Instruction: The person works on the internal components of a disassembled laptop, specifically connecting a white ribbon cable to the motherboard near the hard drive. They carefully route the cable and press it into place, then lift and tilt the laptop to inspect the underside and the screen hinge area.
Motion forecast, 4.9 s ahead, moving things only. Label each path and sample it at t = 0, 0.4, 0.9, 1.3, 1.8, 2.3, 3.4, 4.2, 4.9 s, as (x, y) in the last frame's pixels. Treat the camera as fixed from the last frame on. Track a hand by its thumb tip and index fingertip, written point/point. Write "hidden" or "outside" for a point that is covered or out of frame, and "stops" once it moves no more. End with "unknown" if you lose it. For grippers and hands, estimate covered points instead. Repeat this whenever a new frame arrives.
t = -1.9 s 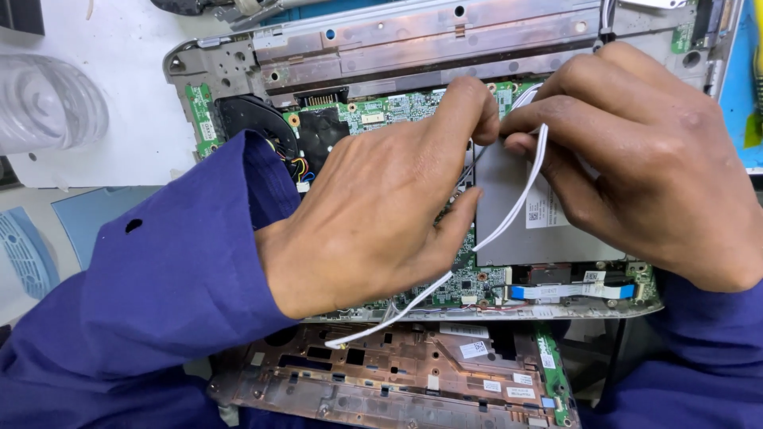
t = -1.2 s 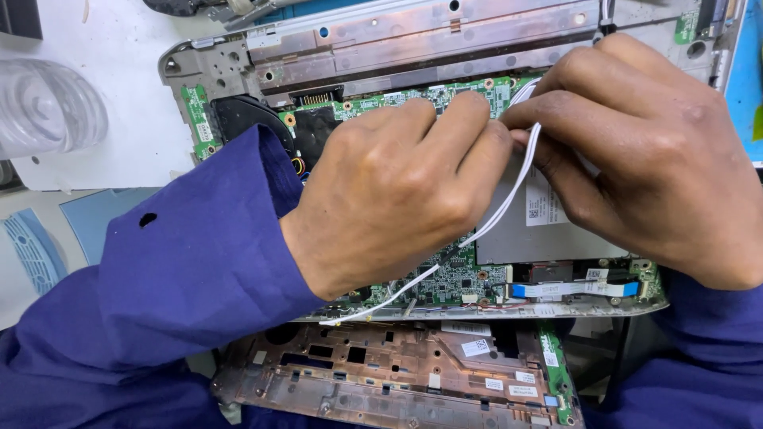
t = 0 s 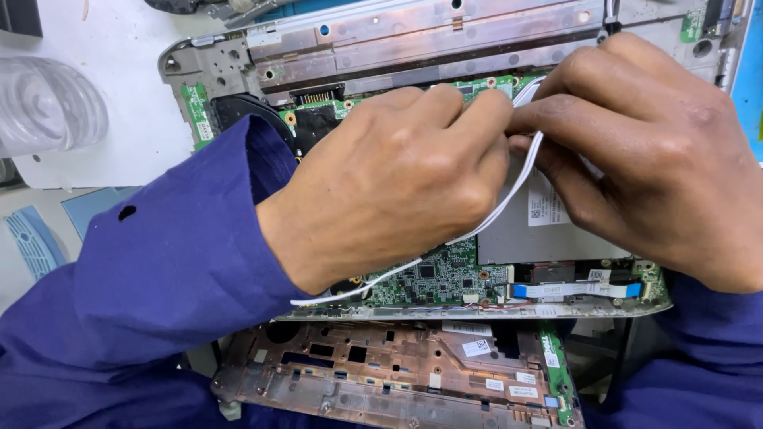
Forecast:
white antenna cable: (477, 229) (472, 225) (459, 223) (458, 222) (462, 224) (453, 243) (316, 210) (325, 205) (341, 192)
left hand: (474, 122)/(458, 173) (472, 128)/(457, 160) (455, 133)/(446, 160) (431, 136)/(432, 158) (449, 123)/(436, 161) (427, 142)/(440, 158) (263, 205)/(269, 181) (273, 203)/(283, 179) (279, 206)/(289, 170)
right hand: (531, 123)/(511, 120) (529, 122)/(512, 127) (523, 125)/(522, 126) (518, 125)/(513, 122) (525, 120)/(513, 119) (507, 145)/(507, 123) (585, 337)/(635, 292) (584, 334)/(627, 290) (586, 331)/(624, 292)

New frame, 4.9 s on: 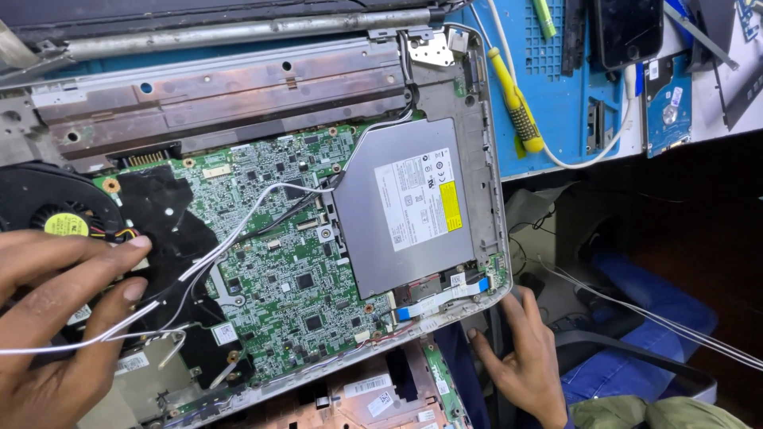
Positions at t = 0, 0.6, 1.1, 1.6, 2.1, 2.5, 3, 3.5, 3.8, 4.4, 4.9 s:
left hand: (134, 284)/(143, 238) (133, 278)/(143, 237) (135, 283)/(146, 241) (143, 287)/(149, 238) (138, 282)/(145, 241) (139, 283)/(146, 238) (137, 283)/(144, 238) (136, 284)/(143, 237) (136, 274)/(140, 245) (119, 272)/(126, 248) (114, 280)/(114, 252)

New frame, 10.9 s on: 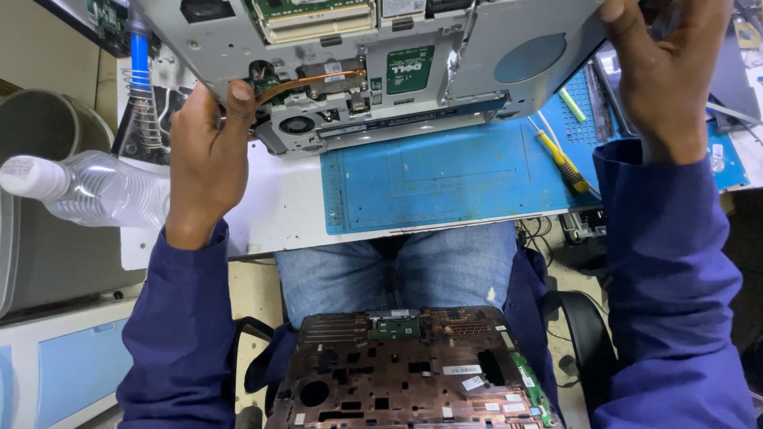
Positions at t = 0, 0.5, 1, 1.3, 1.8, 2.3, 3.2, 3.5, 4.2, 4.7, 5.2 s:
open laptop base with exposed motherboard: (399, 48) (420, 75) (425, 126) (422, 163) (412, 206) (415, 223) (415, 205) (416, 219) (430, 224) (428, 216) (422, 217)
black Dell laptop screen: hidden (393, 42) (393, 42) (393, 42) (393, 42) (393, 42) (393, 42) (393, 42) (384, 47) (377, 43) (367, 34)
left hand: (243, 89)/(246, 119) (249, 131)/(251, 148) (253, 164)/(259, 172) (257, 185)/(265, 158) (266, 214)/(284, 186) (271, 231)/(286, 207) (283, 217)/(235, 124) (268, 205)/(249, 118) (288, 153)/(278, 130) (293, 162)/(269, 139) (288, 152)/(264, 109)
right hand: (607, 1)/outside (602, 50)/outside (591, 123)/(647, 78) (596, 152)/(646, 124) (583, 268)/(598, 203) (553, 304)/(564, 232) (574, 297)/(580, 224) (595, 303)/(592, 226) (607, 305)/(601, 225) (562, 300)/(565, 239) (525, 266)/(538, 226)

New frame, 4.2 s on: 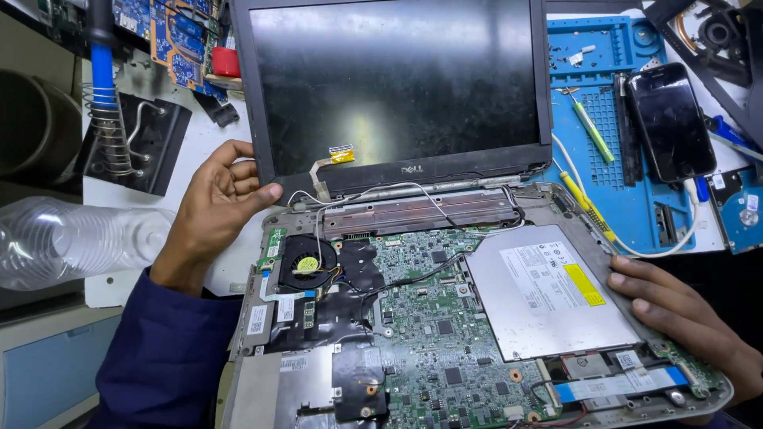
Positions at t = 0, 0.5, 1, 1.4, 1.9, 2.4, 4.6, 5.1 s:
open laptop base with exposed motherboard: (447, 310) (445, 298) (435, 290) (433, 283) (434, 285) (436, 285) (401, 289) (411, 290)
black Dell laptop screen: (397, 79) (391, 75) (380, 65) (371, 68) (359, 82) (380, 128) (396, 102) (415, 97)
left hand: (281, 190)/(269, 162) (286, 201)/(259, 174) (280, 191)/(254, 141) (280, 186)/(250, 126) (273, 198)/(231, 138) (263, 191)/(234, 162) (265, 188)/(265, 165) (303, 191)/(289, 191)
right hand: (636, 390)/(638, 303) (587, 385)/(594, 315) (544, 334)/(562, 290) (543, 317)/(558, 279) (550, 306)/(556, 277) (551, 311)/(557, 277) (639, 327)/(649, 301) (575, 322)/(567, 308)

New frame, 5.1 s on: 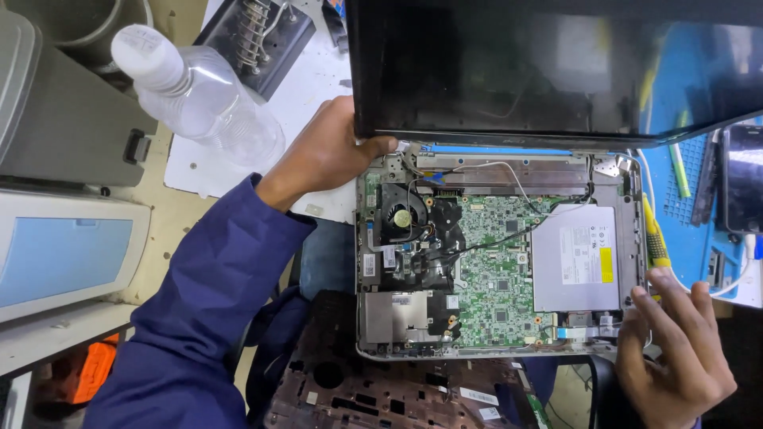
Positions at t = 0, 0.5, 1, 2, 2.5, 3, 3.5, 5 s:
black Dell laptop screen: (548, 66) (536, 77) (534, 79) (520, 78) (588, 83) stops
left hand: (400, 144)/(388, 141) (396, 140)/(376, 136) (408, 158)/(402, 113) (405, 148)/(397, 132) (388, 157)/(315, 57) (384, 260)/(372, 230) (388, 307)/(386, 267) (409, 333)/(400, 253)
right hand: (642, 309)/(642, 293) (627, 307)/(623, 290) (620, 305)/(620, 288) (630, 303)/(625, 286) (643, 306)/(641, 294) (615, 398)/(594, 383) (581, 396)/(561, 373) (571, 371)/(560, 357)

